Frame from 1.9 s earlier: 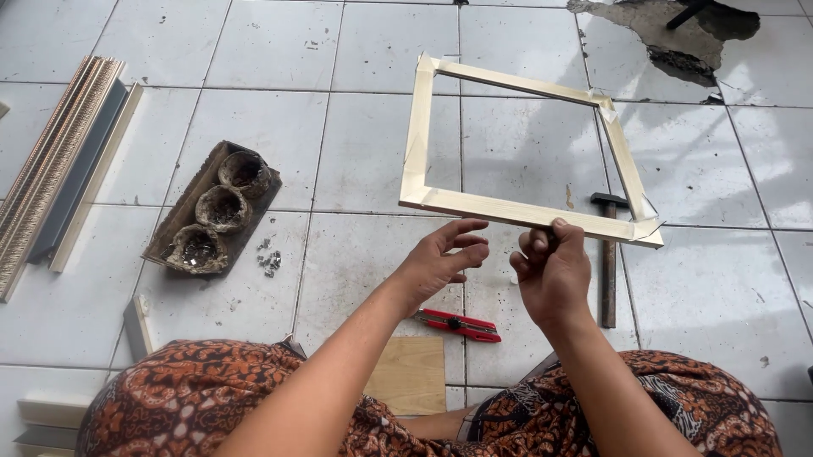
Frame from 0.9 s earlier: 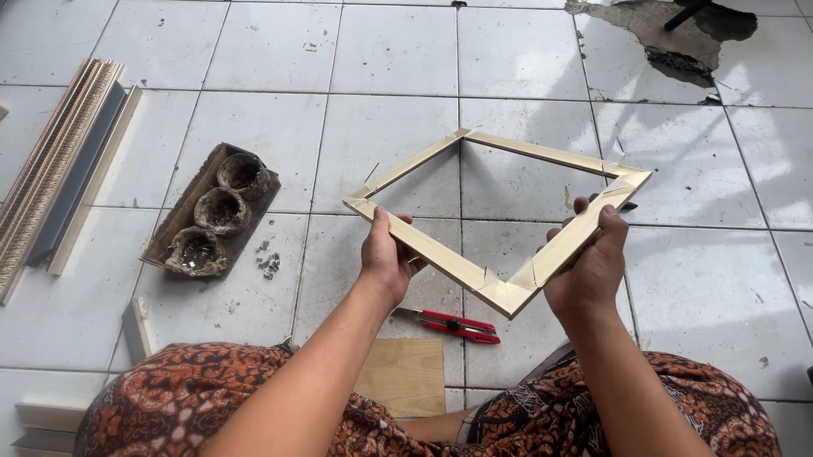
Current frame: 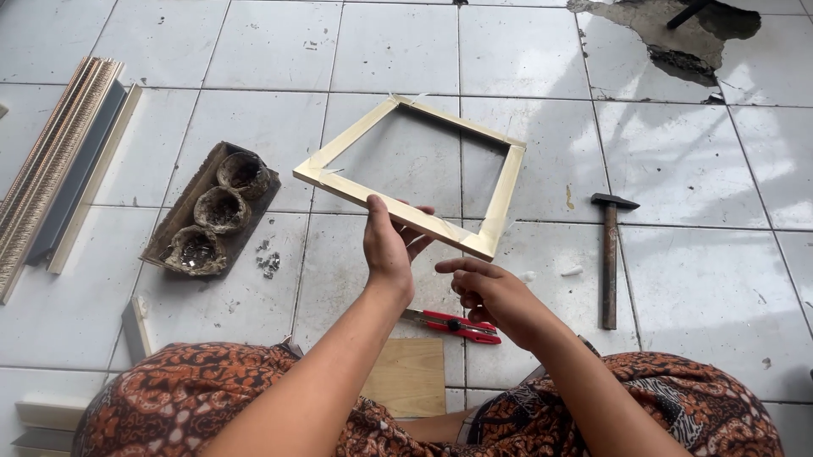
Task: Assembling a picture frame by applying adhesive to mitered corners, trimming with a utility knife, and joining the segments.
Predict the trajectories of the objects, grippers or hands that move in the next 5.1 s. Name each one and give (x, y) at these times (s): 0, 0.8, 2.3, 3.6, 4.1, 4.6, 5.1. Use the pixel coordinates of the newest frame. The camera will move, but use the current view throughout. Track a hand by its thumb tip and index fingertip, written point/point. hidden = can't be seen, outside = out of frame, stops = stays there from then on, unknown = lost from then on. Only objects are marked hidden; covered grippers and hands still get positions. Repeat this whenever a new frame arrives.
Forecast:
rectangular picture frame: (417, 171) (547, 108) (574, 117) (592, 167) (609, 212) (611, 233) (616, 241)
small white glue bottle: (526, 275) (526, 275) (526, 275) (526, 275) (526, 275) (491, 263) (491, 262)
left hand: (366, 198)/(405, 204) (461, 214)/(445, 210) (433, 198)/(410, 179) (443, 244)/(436, 207) (446, 257)/(449, 220) (447, 268)/(462, 234) (450, 272)/(467, 240)
right hand: (460, 276)/(443, 271) (518, 222)/(499, 213) (473, 245)/(470, 223) (567, 252)/(556, 219) (511, 264)/(509, 258) (488, 278)/(485, 266) (481, 271)/(484, 265)

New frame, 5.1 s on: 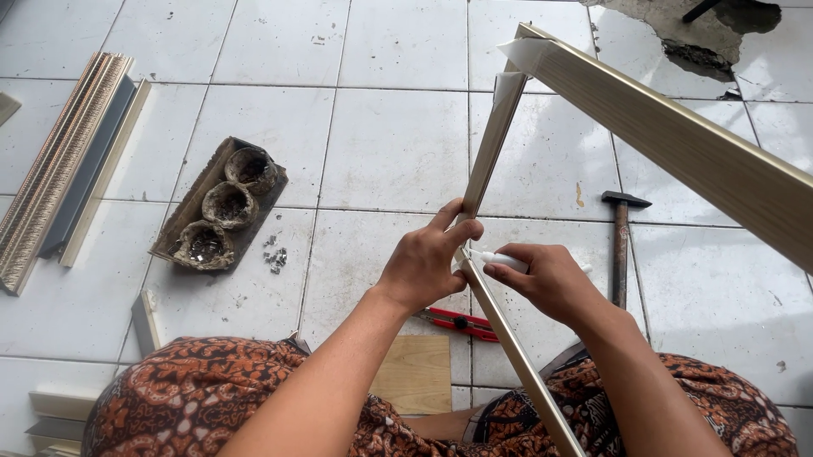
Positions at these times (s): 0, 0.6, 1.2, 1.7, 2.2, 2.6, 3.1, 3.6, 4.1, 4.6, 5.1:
rectangular picture frame: (629, 241) (627, 244) (627, 244) (628, 244) (624, 228) (623, 226) (609, 184) (591, 123) (538, 146) (502, 157) (499, 155)
small white glue bottle: (500, 261) (502, 260) (503, 259) (503, 258) (515, 268) stops
left hand: (457, 271)/(475, 239) (458, 271)/(476, 239) (457, 271)/(475, 241) (458, 270)/(475, 240) (456, 266)/(470, 231) (458, 265)/(469, 230) (457, 256)/(452, 216) (472, 223)/(430, 191) (449, 196)/(439, 203) (458, 213)/(441, 217) (459, 217)/(440, 217)
right hand: (490, 271)/(492, 264) (488, 268)/(491, 264) (489, 265)/(492, 271) (490, 264)/(494, 270) (513, 285)/(516, 265) (525, 290)/(512, 270) (535, 257)/(524, 214) (511, 239)/(499, 239) (559, 205)/(543, 210) (558, 205)/(536, 209) (550, 205)/(527, 213)

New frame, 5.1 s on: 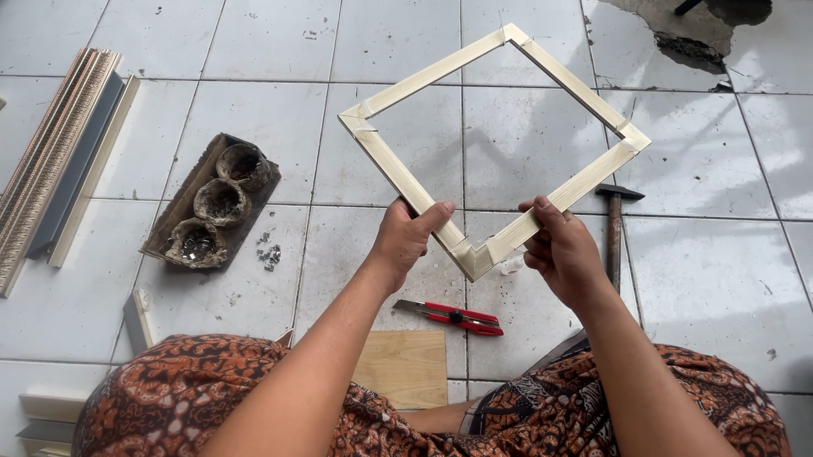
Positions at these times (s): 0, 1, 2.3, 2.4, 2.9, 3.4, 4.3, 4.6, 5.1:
rectangular picture frame: (493, 147) (495, 135) (373, 128) (369, 141) (376, 153) (393, 149) stops
small white glue bottle: (511, 265) (511, 265) (511, 265) (511, 265) (504, 259) (474, 253) stops
left hand: (453, 210)/(435, 211) (437, 211)/(412, 202) (416, 222)/(408, 197) (410, 230)/(403, 207) (406, 235)/(392, 215) (415, 222)/(401, 209) stops
right hand: (544, 197)/(521, 206) (537, 197)/(517, 206) (508, 264)/(505, 250) (508, 262)/(504, 248) (490, 270)/(494, 258) (466, 266)/(471, 257) (467, 271)/(474, 263) stops

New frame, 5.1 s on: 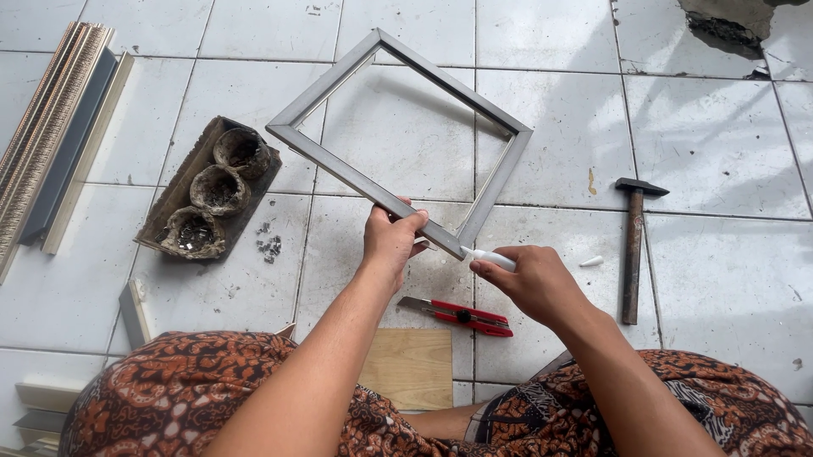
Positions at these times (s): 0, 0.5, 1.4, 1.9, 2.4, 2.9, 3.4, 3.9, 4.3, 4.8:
rectangular picture frame: (404, 142) (403, 143) (402, 146) (400, 154) (366, 147) (350, 157) (359, 152) (367, 99) (392, 115) (409, 126)
small white glue bottle: (492, 259) (491, 259) (551, 220) (556, 253) (547, 249) stops
small plywood board: (410, 368) (410, 368) (410, 368) (410, 368) (410, 368) (412, 363) (417, 328) (443, 271) stops
left hand: (423, 217)/(405, 203) (422, 216)/(405, 204) (422, 215)/(405, 204) (416, 207)/(407, 201) (395, 221)/(384, 211) (389, 226)/(376, 219) (389, 218)/(376, 212) (391, 195)/(381, 187) (403, 184)/(394, 179) (412, 190)/(405, 185)
right hand: (477, 268)/(486, 264) (476, 267)/(485, 265) (547, 226)/(541, 225) (560, 272)/(567, 238) (434, 407)/(424, 322) (435, 399)/(437, 329) (441, 325)/(440, 312) (481, 254)/(467, 225) (481, 245)/(470, 219) (506, 212)/(467, 230)

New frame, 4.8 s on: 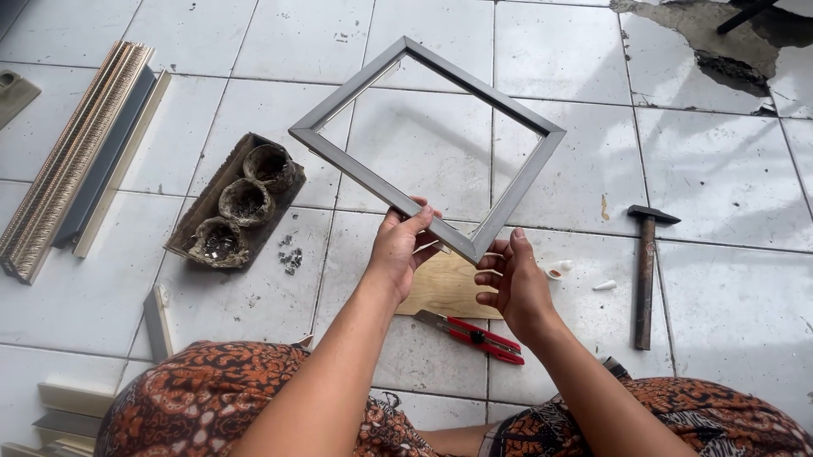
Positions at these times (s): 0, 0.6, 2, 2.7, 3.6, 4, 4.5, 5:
rectangular picture frame: (429, 145) (432, 166) (499, 107) (395, 106) (455, 171) (459, 164) (455, 163) (453, 159)
left hand: (430, 206)/(422, 201) (425, 210)/(418, 208) (419, 187)/(424, 180) (430, 189)/(440, 217) (411, 205)/(419, 221) (442, 225)/(438, 227) (439, 216)/(432, 215) (438, 210)/(429, 211)
right hand: (521, 231)/(481, 247) (505, 233)/(506, 248) (548, 226)/(495, 225) (515, 243)/(476, 246) (506, 237)/(493, 246) (506, 238)/(495, 240) (465, 267)/(475, 246) (446, 305)/(446, 304)

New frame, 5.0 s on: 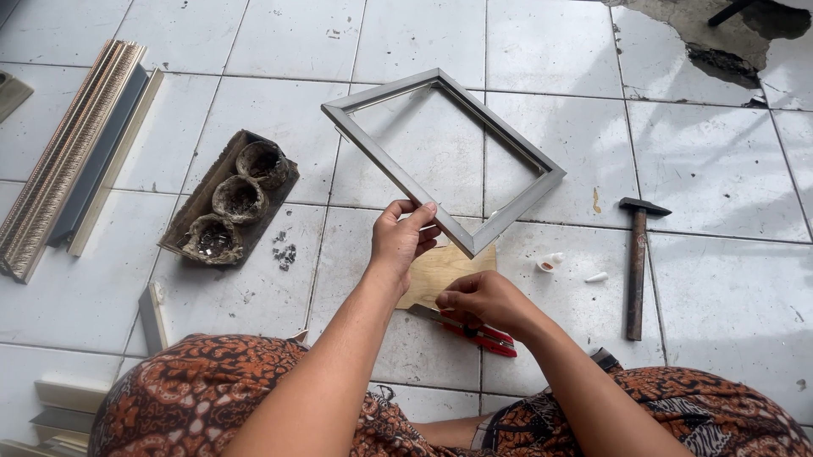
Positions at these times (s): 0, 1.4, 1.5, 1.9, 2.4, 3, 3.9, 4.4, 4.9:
left hand: (433, 207)/(424, 208) (449, 246)/(452, 250) (441, 248)/(442, 242) (441, 301)/(460, 264) (506, 367)/(488, 296) (495, 332)/(487, 326) (431, 250)/(431, 242) (440, 253)/(440, 251) (434, 239)/(420, 237)
right hand: (442, 301)/(442, 300) (493, 234)/(481, 256) (489, 235)/(479, 252) (495, 237)/(484, 247) (498, 236)/(485, 249) (496, 236)/(484, 245) (479, 245)/(469, 259) (482, 248)/(472, 260) (482, 252)/(477, 261)

